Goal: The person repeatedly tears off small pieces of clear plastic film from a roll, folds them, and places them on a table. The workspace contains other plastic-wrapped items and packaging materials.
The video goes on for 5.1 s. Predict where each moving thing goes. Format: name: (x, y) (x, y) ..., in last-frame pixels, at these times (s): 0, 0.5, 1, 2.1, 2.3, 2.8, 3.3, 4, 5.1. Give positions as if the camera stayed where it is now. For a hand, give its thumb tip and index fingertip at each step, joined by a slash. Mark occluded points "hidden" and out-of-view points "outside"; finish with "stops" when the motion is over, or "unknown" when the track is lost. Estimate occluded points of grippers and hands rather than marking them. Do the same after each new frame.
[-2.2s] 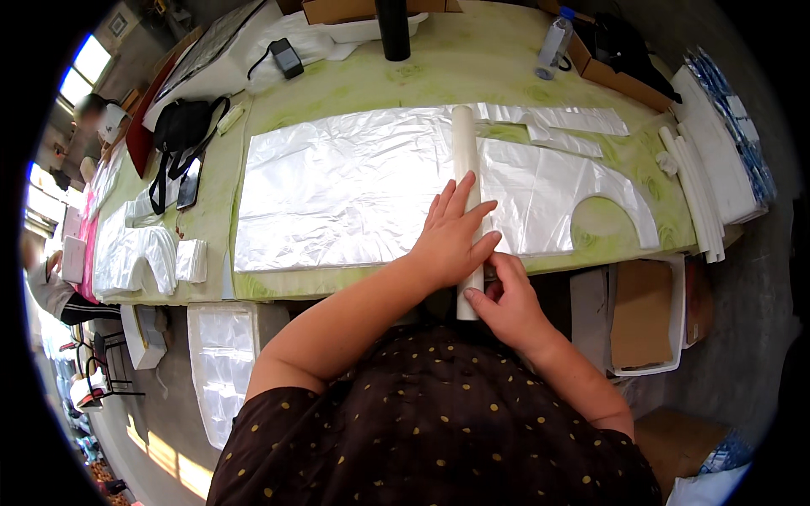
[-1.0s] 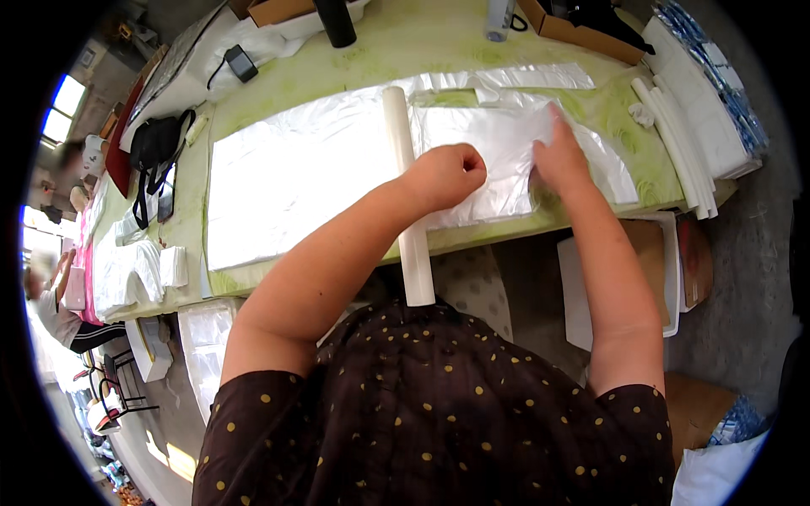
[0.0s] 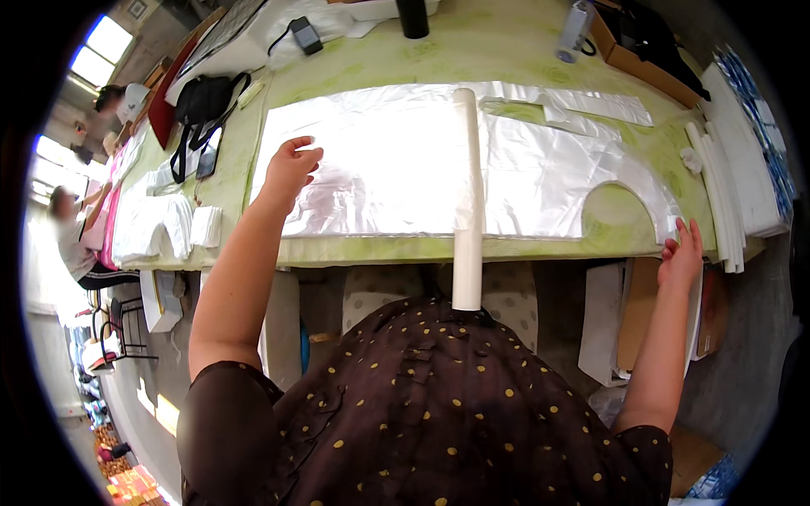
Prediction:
white rolling tube: (470, 196) (470, 196) (452, 197) (408, 196) (404, 199) (405, 197) (374, 199) (303, 192) (358, 195)
thin translucent plastic apron sheet: (437, 164) (430, 163) (419, 159) (401, 163) (397, 167) (397, 163) (383, 164) (308, 166) (356, 159)
left hand: (322, 151)/(313, 143) (434, 187)/(435, 161) (457, 183)/(465, 160) (415, 215)/(422, 181) (410, 213)/(419, 179) (367, 192)/(374, 166) (343, 170)/(340, 155) (323, 211)/(314, 177) (354, 176)/(343, 155)
right hand: (682, 226)/(689, 218) (513, 262)/(513, 247) (452, 244)/(443, 224) (660, 140)/(680, 125) (515, 176)/(527, 145) (385, 219)/(367, 200) (365, 239)/(356, 232) (447, 302)/(442, 296) (381, 292)/(395, 215)

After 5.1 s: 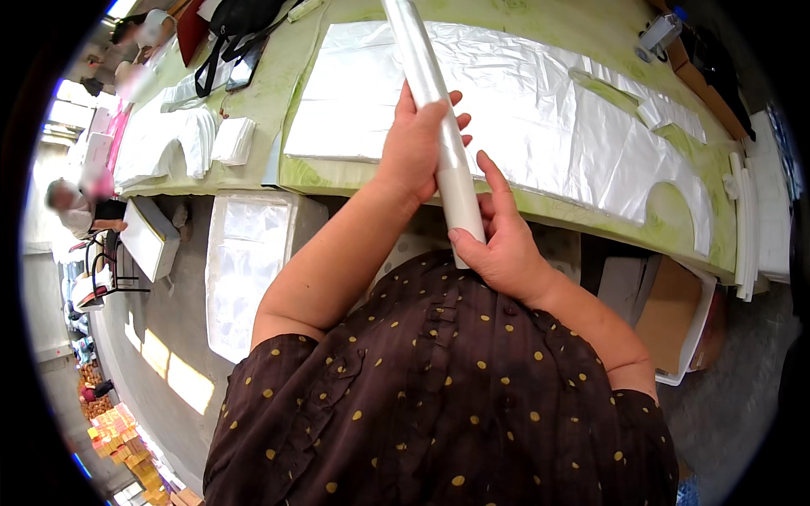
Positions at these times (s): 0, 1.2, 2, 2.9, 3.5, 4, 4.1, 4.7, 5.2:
white rolling tube: (442, 126) (516, 172) (604, 264) (591, 90) stops
thin translucent plastic apron sheet: (432, 91) (495, 144) (504, 141) (494, 197) (495, 165) (495, 157) (494, 158) (491, 157) (490, 201)
left hand: (442, 104)/(422, 82) (456, 62)/(450, 73) (486, 118)/(501, 63) (472, 220)/(508, 207) (493, 213)/(486, 123) (478, 167)/(446, 91) (478, 168)/(450, 94) (497, 185)/(489, 125) (453, 196)/(492, 172)
right hand: (454, 238)/(480, 156) (545, 289)/(556, 217) (601, 356)/(611, 324) (553, 211)/(549, 164) (514, 204)/(512, 179) (511, 159)/(515, 166) (508, 151)/(512, 161) (506, 172)/(513, 151) (530, 213)/(518, 185)

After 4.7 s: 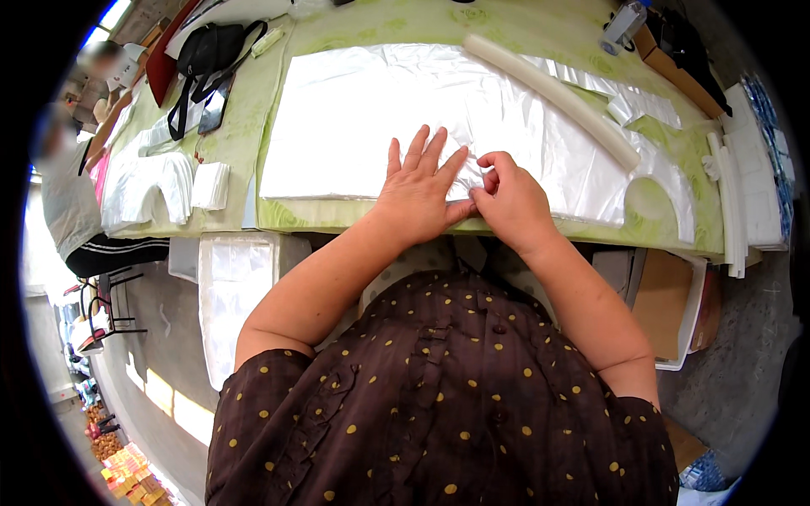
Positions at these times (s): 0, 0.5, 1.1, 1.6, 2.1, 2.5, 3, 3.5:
thin translucent plastic apron sheet: (463, 177) (466, 223) (475, 172) (475, 176) (466, 260) (468, 254) (209, 177) (219, 172)
left hand: (472, 204)/(458, 145) (428, 220)/(465, 193) (452, 196)/(440, 142) (465, 219)/(472, 173) (463, 243)/(471, 237) (448, 260)/(438, 232) (197, 183)/(199, 163) (233, 172)/(198, 147)
right hand: (479, 191)/(485, 169) (506, 231)/(490, 205) (493, 187)/(502, 163) (489, 191)/(490, 159) (487, 250)/(492, 216) (488, 232)/(494, 219) (484, 238)/(482, 227) (485, 238)/(484, 228)

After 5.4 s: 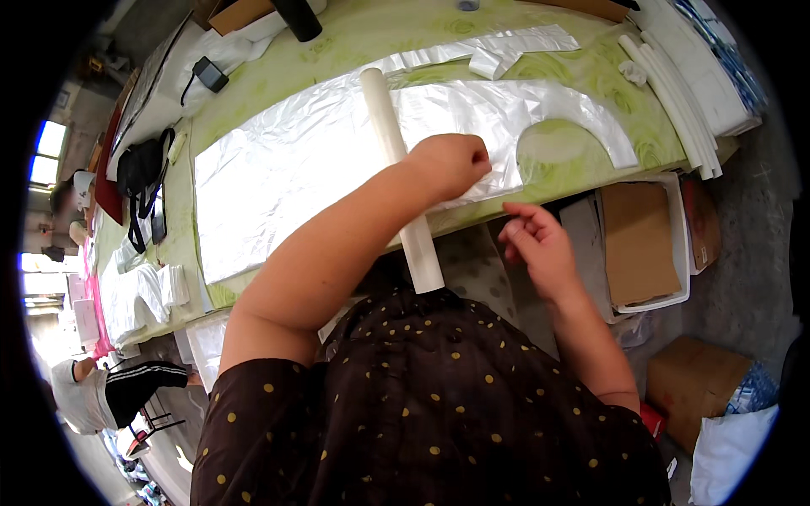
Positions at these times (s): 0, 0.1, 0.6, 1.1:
thin translucent plastic apron sheet: (430, 133) (431, 127) (464, 104) (372, 149)
left hand: (487, 171)/(477, 159) (482, 153)/(474, 147) (477, 75)/(475, 72) (256, 170)/(247, 161)
right hand: (504, 228)/(499, 207) (512, 207)/(510, 186) (483, 106)/(480, 58) (473, 192)/(465, 162)

